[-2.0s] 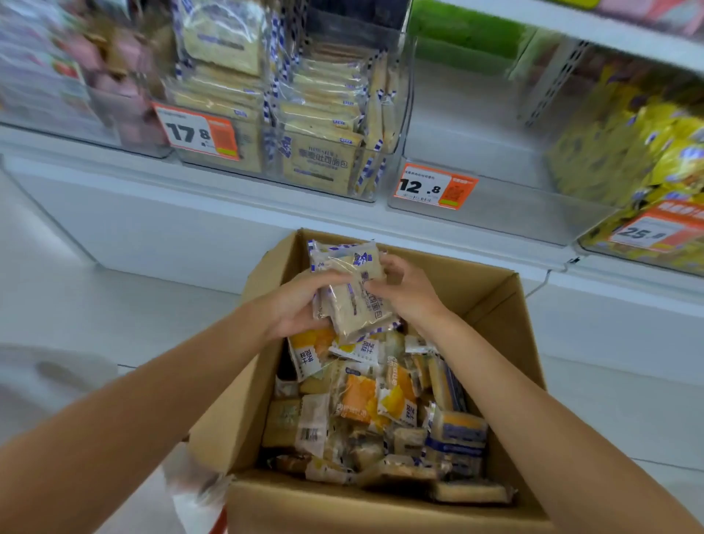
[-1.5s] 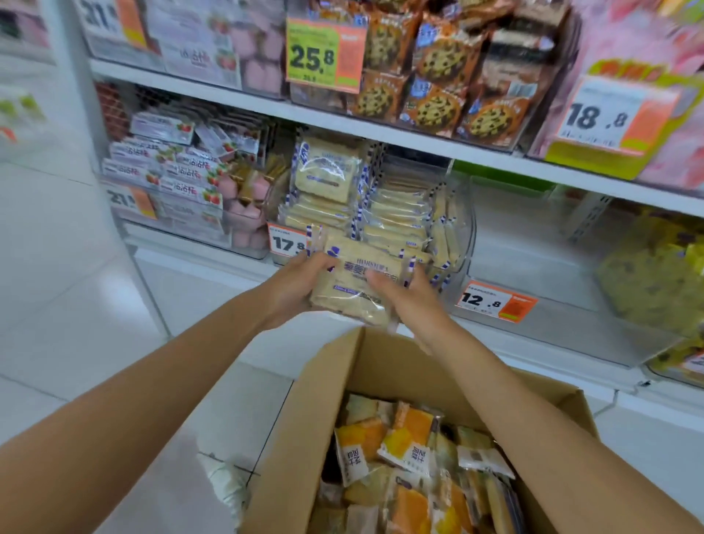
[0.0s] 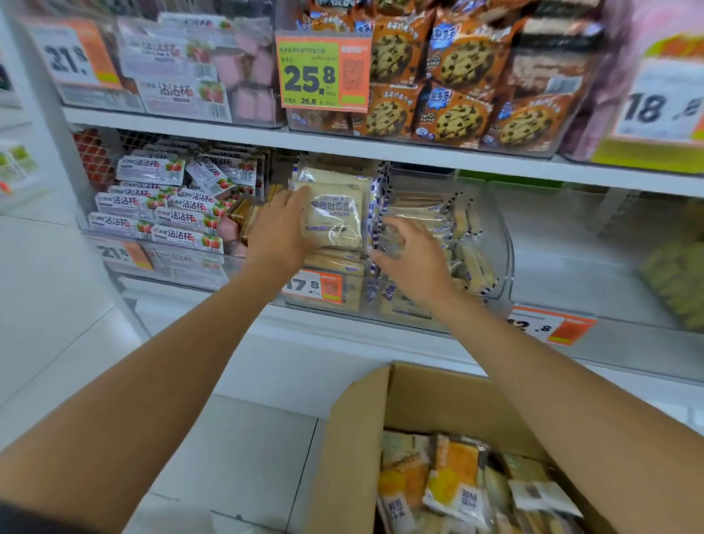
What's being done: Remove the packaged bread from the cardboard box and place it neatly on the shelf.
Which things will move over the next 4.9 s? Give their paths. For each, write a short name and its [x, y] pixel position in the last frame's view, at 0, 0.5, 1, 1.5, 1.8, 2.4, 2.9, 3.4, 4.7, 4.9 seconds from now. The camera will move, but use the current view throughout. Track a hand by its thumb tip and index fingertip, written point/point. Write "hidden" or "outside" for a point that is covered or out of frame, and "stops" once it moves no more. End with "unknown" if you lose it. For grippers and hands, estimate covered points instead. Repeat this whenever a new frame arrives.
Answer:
blue-trimmed bread pack: outside outside outside outside outside [532, 508] [467, 494] [488, 473] [420, 177] [421, 171]
blue-trimmed bread pack: hidden hidden hidden hidden outside outside outside [500, 473] [423, 178] [422, 173]
left hand: [324, 243]/[310, 195] [315, 233]/[311, 195] [410, 348]/[404, 329] outside/[487, 528] outside/[543, 519] [485, 487]/[489, 486] [437, 477]/[432, 468] [469, 436]/[476, 452] [365, 220]/[353, 180] [365, 221]/[353, 182]
right hand: [370, 251]/[383, 218] [363, 240]/[369, 198] [453, 331]/[443, 321] outside [559, 507]/[588, 531] [551, 494]/[544, 482] outside [510, 463]/[508, 447] [414, 179]/[432, 179] [416, 173]/[442, 165]

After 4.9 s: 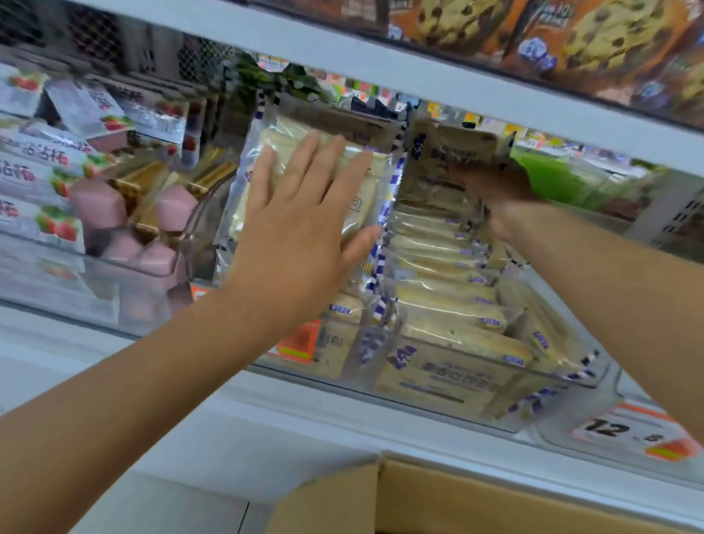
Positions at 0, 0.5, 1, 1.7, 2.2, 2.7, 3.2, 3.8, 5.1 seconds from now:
blue-trimmed bread pack: [453, 160] [449, 159] [445, 168] [447, 165] [466, 174] stops
blue-trimmed bread pack: [451, 165] [447, 165] [442, 173] [444, 171] [462, 180] stops
left hand: [375, 220]/[359, 150] [375, 219]/[355, 152] [374, 220]/[357, 153] [374, 223]/[357, 155] [372, 275]/[383, 215] outside outside outside outside
right hand: [442, 162]/[467, 162] [423, 185]/[516, 139] [429, 199]/[471, 139] [416, 216]/[427, 168] [509, 283]/[501, 258] outside outside outside outside

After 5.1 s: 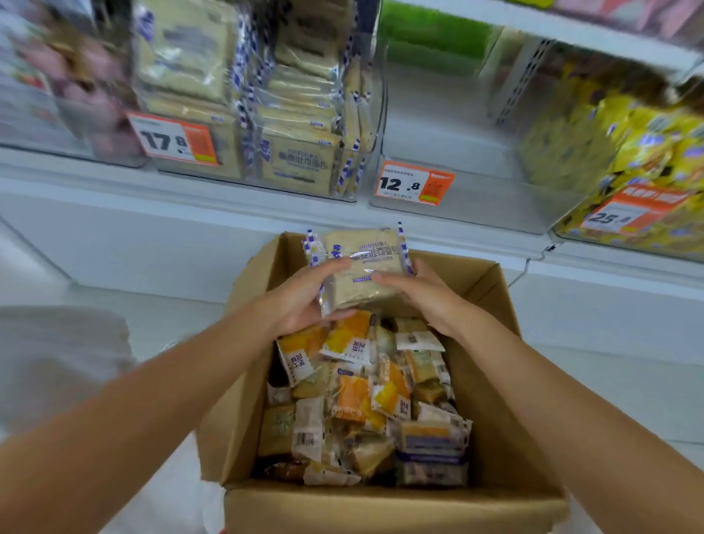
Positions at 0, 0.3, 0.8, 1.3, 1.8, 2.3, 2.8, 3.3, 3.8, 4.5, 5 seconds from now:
blue-trimmed bread pack: [361, 264] [320, 171] [300, 40] [302, 34] [303, 37] [305, 40] [299, 39] [289, 35] [288, 34] hidden hidden
left hand: [353, 266]/[359, 268] [306, 163]/[298, 187] [238, 81]/[240, 66] [229, 79]/[217, 24] [229, 80]/[215, 24] [230, 80]/[216, 26] [230, 83]/[215, 26] [229, 83]/[216, 29] [233, 88]/[217, 29] [365, 356]/[364, 345] [355, 384]/[363, 376]
right hand: [366, 276]/[382, 267] [332, 181]/[343, 173] [293, 25]/[333, 46] [304, 38]/[322, 48] [301, 45]/[332, 58] [312, 38]/[362, 13] [317, 52]/outside [286, 79]/outside [293, 80]/[305, 43] [430, 422]/[424, 407] [429, 428]/[426, 431]

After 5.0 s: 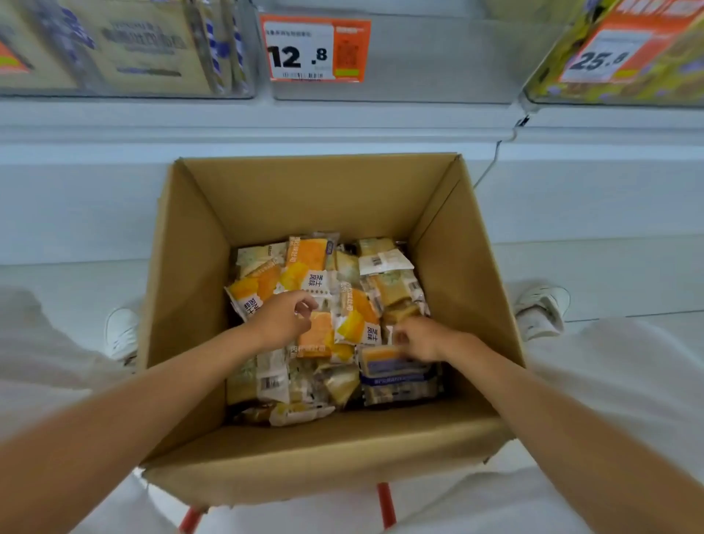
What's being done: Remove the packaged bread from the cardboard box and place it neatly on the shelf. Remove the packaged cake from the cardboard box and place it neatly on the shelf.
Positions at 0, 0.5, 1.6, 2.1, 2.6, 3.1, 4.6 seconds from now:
bunch of blue-trimmed bread packs: [396, 369] [346, 261] [105, 28] outside outside outside hidden
left hand: [309, 319]/[318, 308] [331, 258]/[319, 250] [142, 53]/[123, 40] outside outside outside [261, 250]/[254, 240]
right hand: [399, 348]/[395, 351] [350, 280]/[354, 238] [175, 70]/[178, 6] outside outside outside [317, 270]/[323, 260]

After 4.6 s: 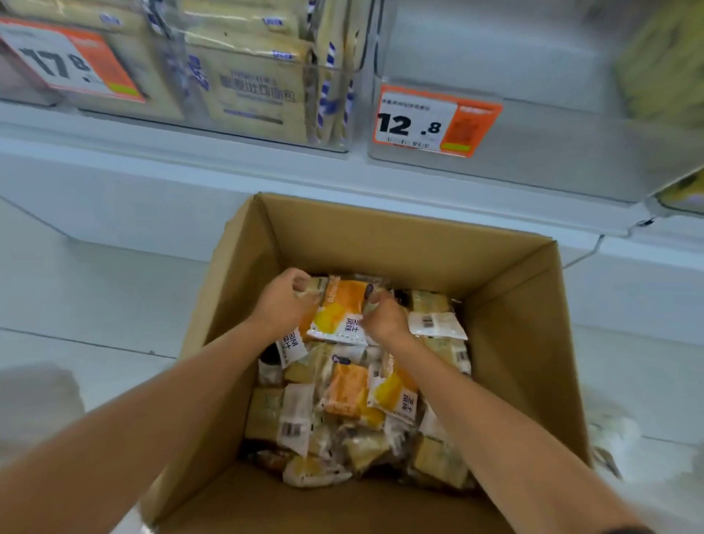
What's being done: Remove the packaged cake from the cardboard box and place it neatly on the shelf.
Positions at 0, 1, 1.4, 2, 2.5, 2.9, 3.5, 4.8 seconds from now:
orange cake pack: [341, 309] [295, 314] [303, 316] [394, 230] outside [445, 28] [444, 22] [446, 10]
orange cake pack: [345, 388] [345, 388] [335, 376] [405, 249] outside [445, 25] [443, 22] [445, 16]
orange cake pack: [433, 315] [433, 315] [433, 315] [433, 315] [433, 315] hidden hidden [430, 299]
left hand: [314, 294]/[309, 281] [291, 306]/[292, 304] [300, 313]/[299, 314] [405, 220]/[393, 223] outside outside outside [325, 302]/[322, 298]
right hand: [363, 320]/[371, 310] [378, 379]/[373, 363] [341, 363]/[338, 358] [411, 247]/[422, 225] outside [452, 47]/[479, 6] [453, 12]/[481, 10] [449, 288]/[441, 302]

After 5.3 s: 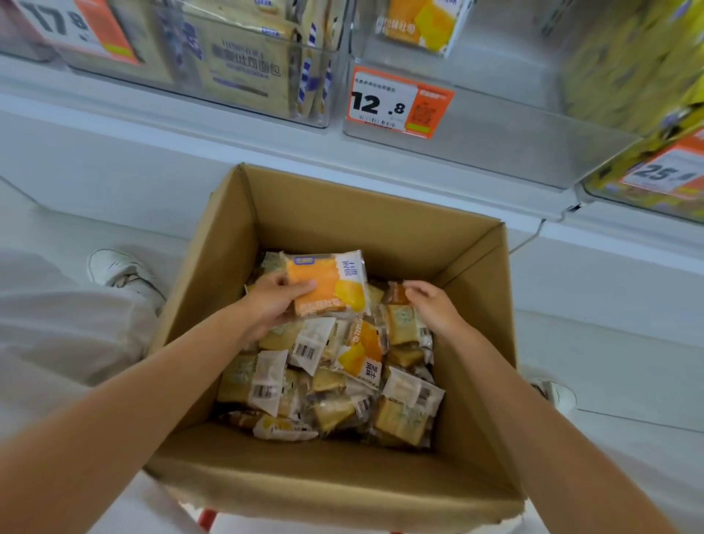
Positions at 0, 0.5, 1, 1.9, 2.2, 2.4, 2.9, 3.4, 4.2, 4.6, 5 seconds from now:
orange cake pack: [326, 283] [297, 287] [295, 273] [360, 225] [384, 196] [409, 158] [442, 6] [423, 36] [419, 18] [425, 26] [425, 26]
orange cake pack: [404, 326] [375, 314] [367, 264] [376, 226] [394, 201] [416, 163] [442, 10] [422, 43] [418, 28] [422, 36] [422, 36]
left hand: [316, 285]/[315, 282] [292, 287]/[286, 280] [284, 262]/[281, 256] [365, 206]/[359, 199] [372, 205]/[381, 185] [412, 166]/[391, 170] outside outside outside [351, 199]/[338, 204] [303, 297]/[297, 294]
right hand: [407, 288]/[398, 285] [355, 325]/[379, 302] [393, 254]/[382, 248] [369, 191]/[382, 125] [409, 192]/[409, 184] [436, 154]/[449, 137] [444, 11]/outside [426, 42]/[462, 23] [426, 38]/outside [389, 257]/[384, 243] [364, 347]/[369, 313]

